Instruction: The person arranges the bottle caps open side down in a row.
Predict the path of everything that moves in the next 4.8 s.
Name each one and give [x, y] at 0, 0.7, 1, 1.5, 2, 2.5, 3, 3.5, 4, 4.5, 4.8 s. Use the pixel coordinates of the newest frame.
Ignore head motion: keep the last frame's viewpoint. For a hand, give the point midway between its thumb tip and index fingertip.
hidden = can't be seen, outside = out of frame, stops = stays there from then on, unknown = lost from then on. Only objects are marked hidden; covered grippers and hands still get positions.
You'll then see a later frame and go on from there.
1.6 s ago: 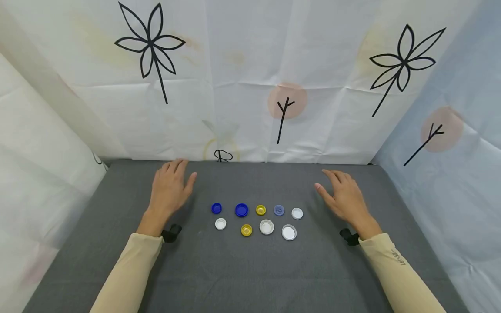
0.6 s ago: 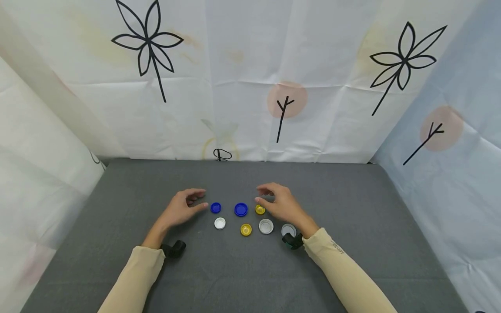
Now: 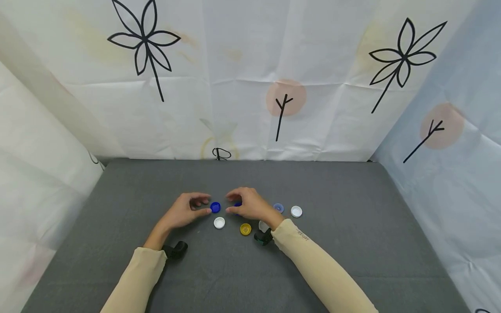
small dark blue bottle cap: [215, 207] [215, 207] [217, 203] [231, 197] [245, 196] [250, 196] [253, 193] [255, 192] [255, 192] [245, 191] [229, 186]
left hand: [208, 205] [211, 208] [214, 204] [228, 199] [242, 198] [246, 196] [249, 194] [250, 193] [250, 194] [243, 194] [228, 189]
right hand: [224, 204] [214, 208] [216, 204] [231, 199] [245, 198] [251, 198] [255, 195] [258, 194] [256, 195] [245, 194] [229, 190]

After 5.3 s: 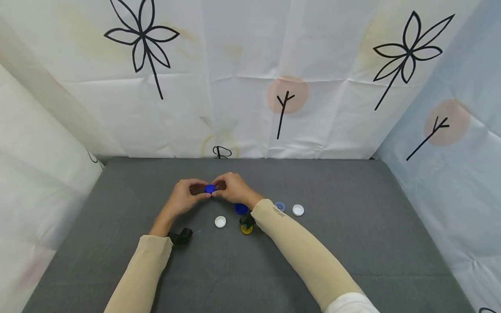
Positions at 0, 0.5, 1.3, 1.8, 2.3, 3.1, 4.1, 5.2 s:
large dark blue bottle cap: [241, 210] [241, 210] [241, 210] [241, 210] [242, 207] [254, 195] [256, 193] [243, 192]
left hand: [208, 191] [204, 199] [212, 194] [233, 204] [238, 209] [249, 198] [248, 194] [240, 195]
right hand: [209, 191] [206, 199] [216, 194] [239, 205] [241, 209] [254, 198] [260, 195] [244, 195]

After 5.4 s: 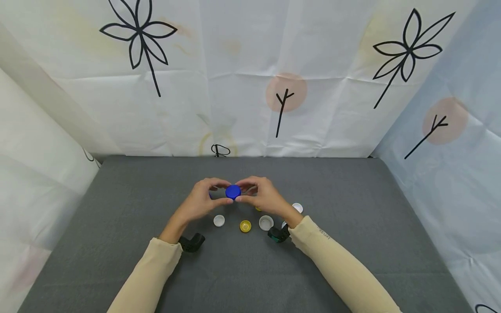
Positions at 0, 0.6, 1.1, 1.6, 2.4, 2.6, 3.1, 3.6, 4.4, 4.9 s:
large dark blue bottle cap: [233, 191] [220, 194] stops
small yellow bottle cap: [258, 209] [258, 209] [258, 209] [258, 209] [258, 209] [258, 209] [258, 209] [260, 205] [258, 194] [258, 194]
left hand: [231, 195] [217, 196] [217, 199] [216, 198] [232, 195] [242, 197] [256, 204] [257, 208] [256, 197] [253, 195]
right hand: [234, 194] [220, 196] [220, 199] [220, 199] [244, 195] [254, 197] [263, 204] [260, 207] [258, 197] [258, 196]

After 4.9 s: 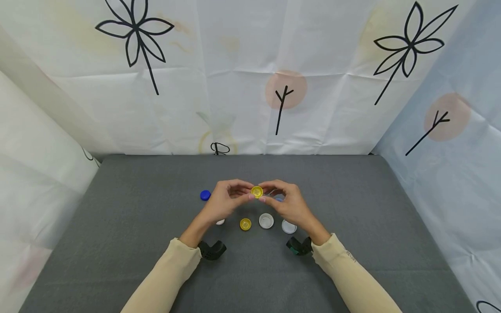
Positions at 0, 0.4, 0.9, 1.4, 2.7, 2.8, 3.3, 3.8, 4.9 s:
small yellow bottle cap: [257, 192] [256, 189] [255, 186] [255, 187] [236, 192] stops
left hand: [253, 194] [252, 190] [250, 187] [249, 188] [233, 195] [233, 195] [232, 197] [232, 196] [268, 202]
right hand: [258, 194] [258, 191] [257, 188] [254, 189] [234, 195] [234, 195] [233, 197] [234, 194] [276, 200]

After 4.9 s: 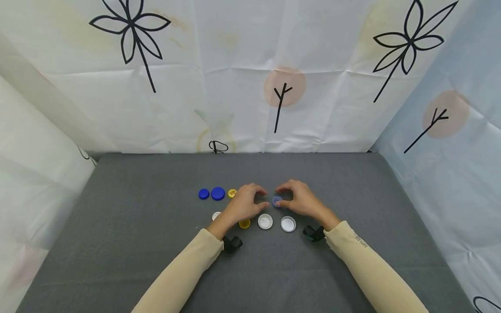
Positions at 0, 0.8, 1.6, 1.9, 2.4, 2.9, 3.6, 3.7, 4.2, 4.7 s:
light blue bottle cap: [277, 201] [278, 198] [265, 186] [259, 184] [256, 184] [253, 185] [247, 189] stops
left hand: [267, 200] [275, 199] [259, 188] [253, 187] [249, 186] [249, 188] [245, 193] [244, 194] [243, 194] [249, 194]
right hand: [275, 199] [277, 201] [264, 189] [260, 187] [258, 187] [253, 188] [247, 192] [247, 193] [246, 194] [260, 195]

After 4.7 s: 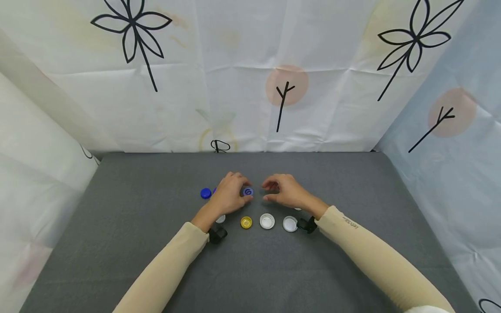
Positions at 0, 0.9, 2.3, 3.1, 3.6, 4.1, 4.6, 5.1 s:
large white bottle cap: [290, 223] [290, 224] [263, 205] [262, 200] [265, 194] stops
left hand: [251, 193] [283, 225] [256, 205] [258, 202] [263, 197] [261, 195] stops
right hand: [262, 194] [287, 227] [266, 203] [264, 204] [265, 196] [263, 195] [262, 193] [265, 202]

